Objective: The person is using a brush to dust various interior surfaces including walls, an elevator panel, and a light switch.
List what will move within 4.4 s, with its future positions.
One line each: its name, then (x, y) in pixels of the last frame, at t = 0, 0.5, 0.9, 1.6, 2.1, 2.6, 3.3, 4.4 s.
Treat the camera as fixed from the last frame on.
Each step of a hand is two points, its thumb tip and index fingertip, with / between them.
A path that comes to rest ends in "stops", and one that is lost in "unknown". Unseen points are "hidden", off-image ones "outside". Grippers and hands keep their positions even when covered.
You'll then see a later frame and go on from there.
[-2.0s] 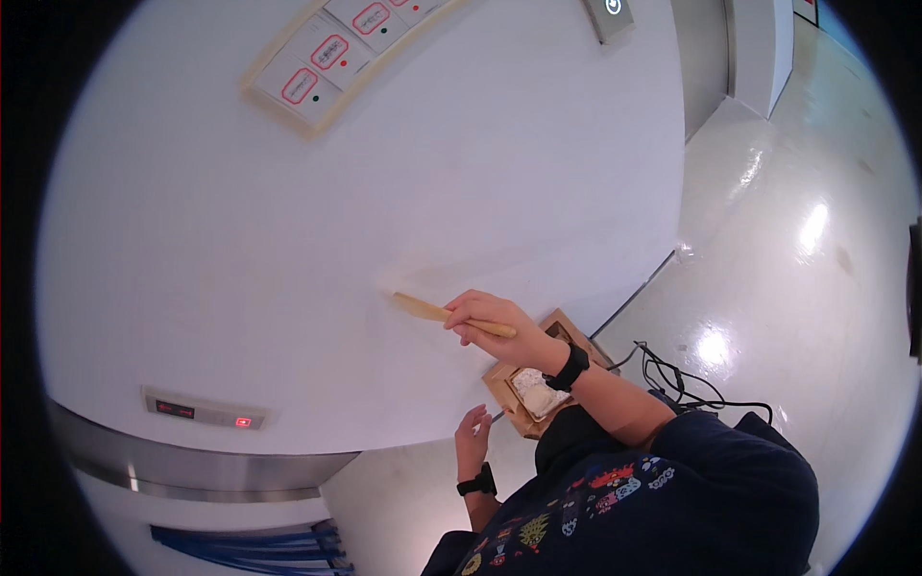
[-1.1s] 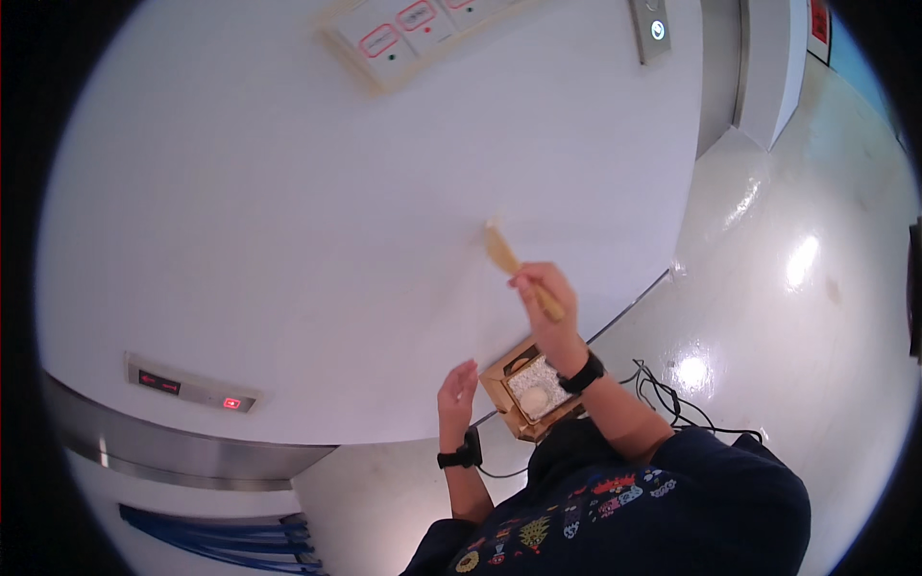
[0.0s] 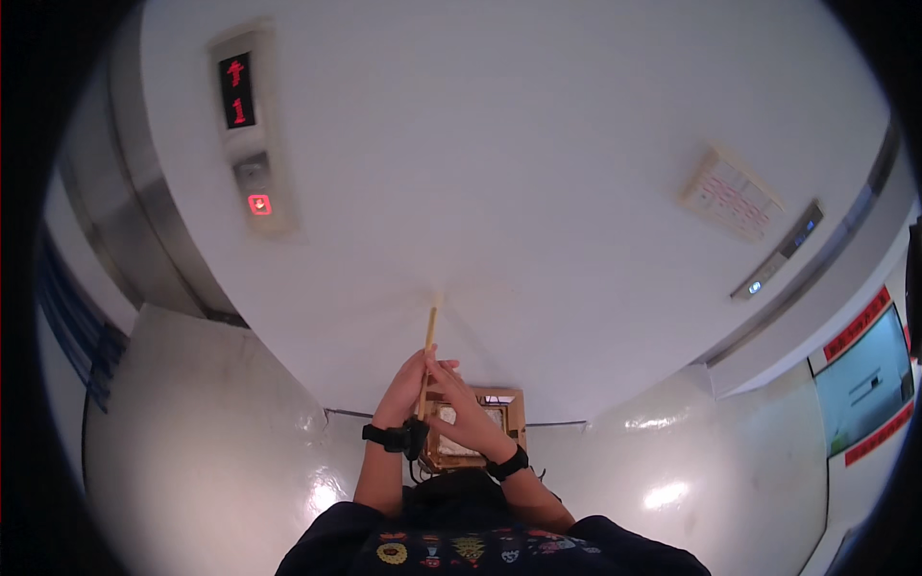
flat wooden brush with white bristles: (426, 356) (328, 332) (399, 333) (384, 337) (329, 355) (448, 349) (433, 352) (412, 352)
left hand: (429, 344)/(441, 343) (334, 335)/(325, 321) (392, 342)/(391, 324) (385, 339)/(382, 325) (329, 348)/(329, 342) (445, 355)/(447, 338) (430, 349)/(426, 341) (416, 353)/(413, 340)
right hand: (426, 414)/(431, 358) (421, 381)/(420, 351) (457, 363)/(459, 341) (493, 353)/(495, 335) (503, 354)/(503, 336) (524, 356)/(523, 339) unknown

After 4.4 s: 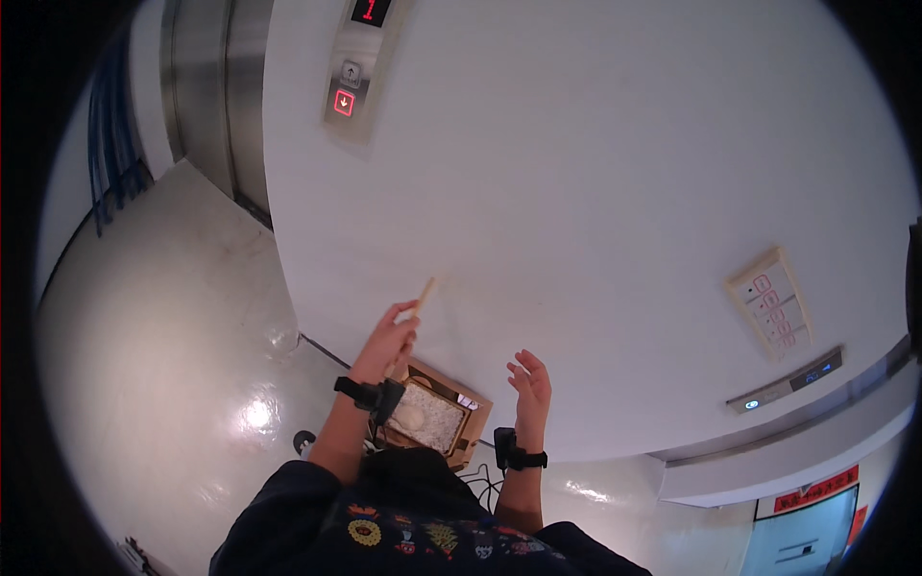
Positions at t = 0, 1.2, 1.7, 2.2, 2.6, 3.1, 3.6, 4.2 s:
flat wooden brush with white bristles: (415, 315) (231, 244) (252, 198) (129, 179) (77, 181) (87, 212) (64, 196) (77, 173)
left hand: (418, 318)/(421, 305) (227, 256)/(232, 240) (247, 199)/(259, 193) (126, 184)/(131, 179) (75, 186)/(74, 181) (85, 215)/(84, 214) (63, 197)/(62, 197) (73, 177)/(74, 177)
right hand: (518, 367)/(522, 350) (245, 263)/(242, 260) (259, 206)/(257, 213) (141, 194)/(140, 198) (80, 202)/(83, 199) (92, 222)/(91, 220) (70, 201)/(69, 200) (82, 175)/(82, 174)

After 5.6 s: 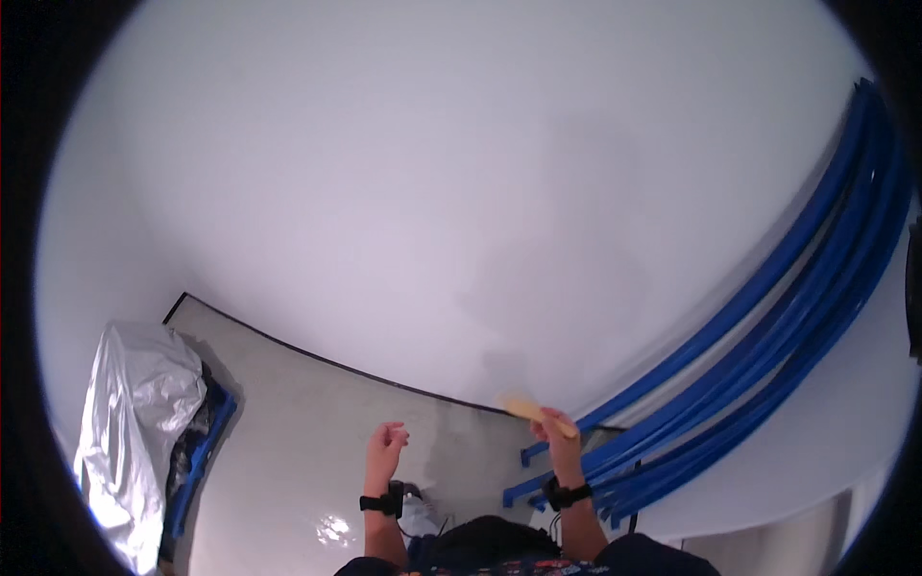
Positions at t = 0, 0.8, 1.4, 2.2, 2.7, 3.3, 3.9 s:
flat wooden brush with white bristles: (537, 415) (514, 313) (542, 278) (545, 278) (547, 259) (585, 290) (585, 291)
left hand: (405, 430)/(404, 422) (356, 351)/(354, 339) (389, 250)/(371, 224) (429, 251)/(398, 218) (443, 260)/(420, 220) (426, 240)/(431, 240) (426, 211)/(430, 215)
right hand: (546, 413)/(540, 407) (513, 328)/(518, 312) (542, 295)/(552, 283) (543, 300)/(550, 287) (549, 280)/(553, 270) (593, 301)/(593, 296) (591, 297)/(590, 295)

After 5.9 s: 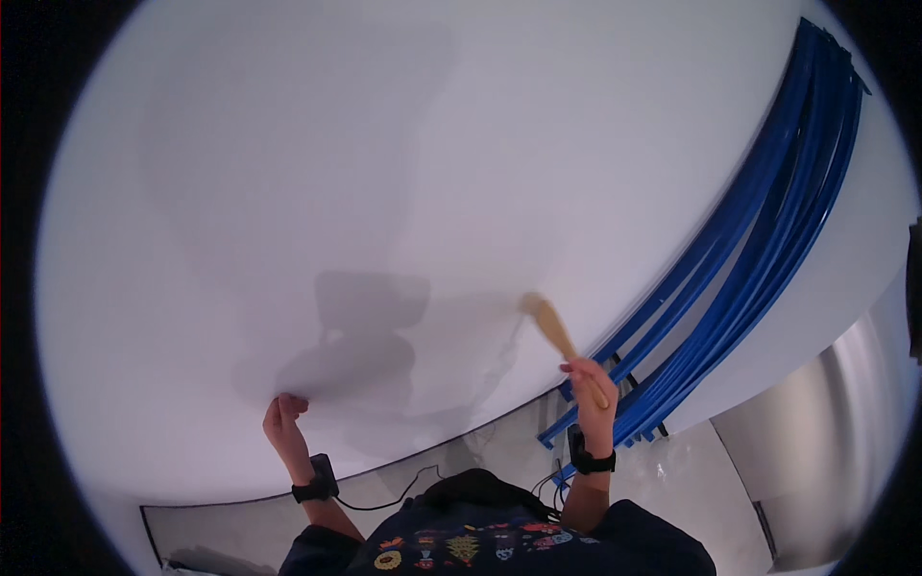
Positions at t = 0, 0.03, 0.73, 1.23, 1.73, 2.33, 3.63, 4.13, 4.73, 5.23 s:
flat wooden brush with white bristles: (565, 347) (577, 342) (571, 338) (479, 392) (577, 348) (582, 339) (505, 377) (549, 353) (573, 356) (495, 391)
right hand: (570, 373)/(564, 365) (576, 369)/(571, 360) (574, 374)/(568, 364) (510, 414)/(500, 408) (575, 378)/(572, 369) (584, 370)/(582, 358) (531, 404)/(521, 396) (561, 381)/(556, 371) (571, 377)/(568, 366) (518, 413)/(508, 404)

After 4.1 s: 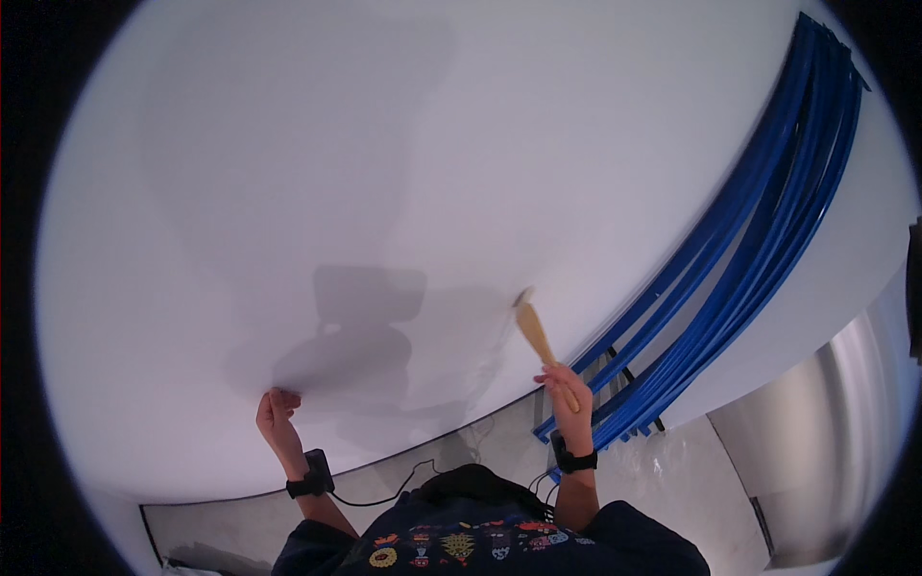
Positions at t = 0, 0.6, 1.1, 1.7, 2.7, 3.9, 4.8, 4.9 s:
flat wooden brush with white bristles: (543, 348) (567, 351) (489, 386) (517, 366) (233, 473) (250, 444) (231, 479) (229, 482)
left hand: (271, 385)/(290, 395) (271, 385)/(289, 394) (269, 383)/(288, 395) (273, 390)/(287, 394) (254, 479)/(228, 456) (260, 456)/(249, 448) (239, 478)/(226, 471) (236, 478)/(223, 472)
right hand: (555, 376)/(549, 366) (565, 372)/(562, 361) (511, 408)/(502, 399) (522, 396)/(519, 385) (268, 513)/(236, 490) (448, 338)/(443, 319) (439, 344)/(442, 319) (438, 345)/(438, 321)

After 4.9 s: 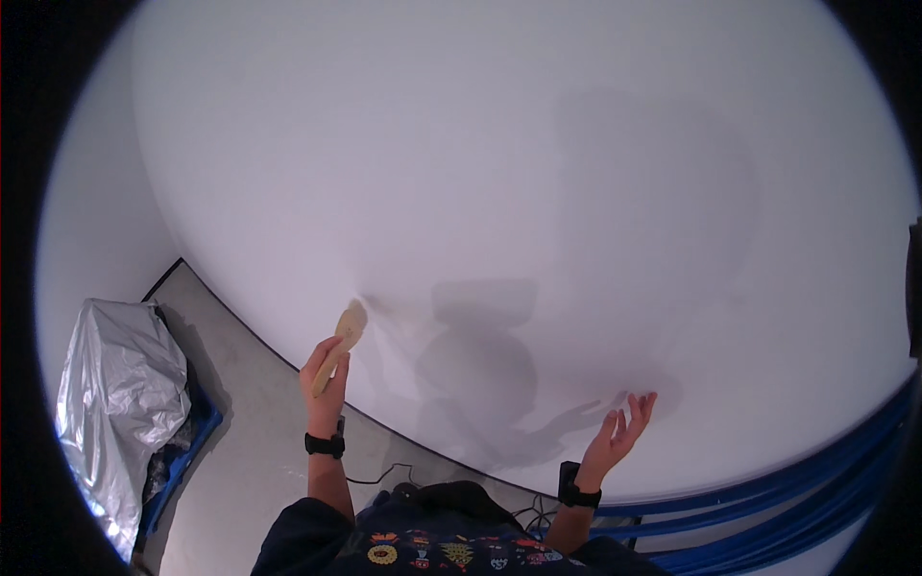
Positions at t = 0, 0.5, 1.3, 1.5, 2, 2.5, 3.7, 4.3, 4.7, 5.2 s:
flat wooden brush with white bristles: (339, 347) (369, 335) (342, 329) (339, 357) (359, 326) (336, 359) (391, 349) (376, 342) (369, 345) (359, 344)
left hand: (349, 352)/(344, 336) (370, 346)/(363, 331) (343, 333)/(336, 319) (344, 356)/(339, 347) (356, 338)/(348, 322) (344, 354)/(338, 347) (383, 361)/(384, 346) (376, 352)/(378, 340) (366, 357)/(364, 346) (360, 352)/(355, 339)

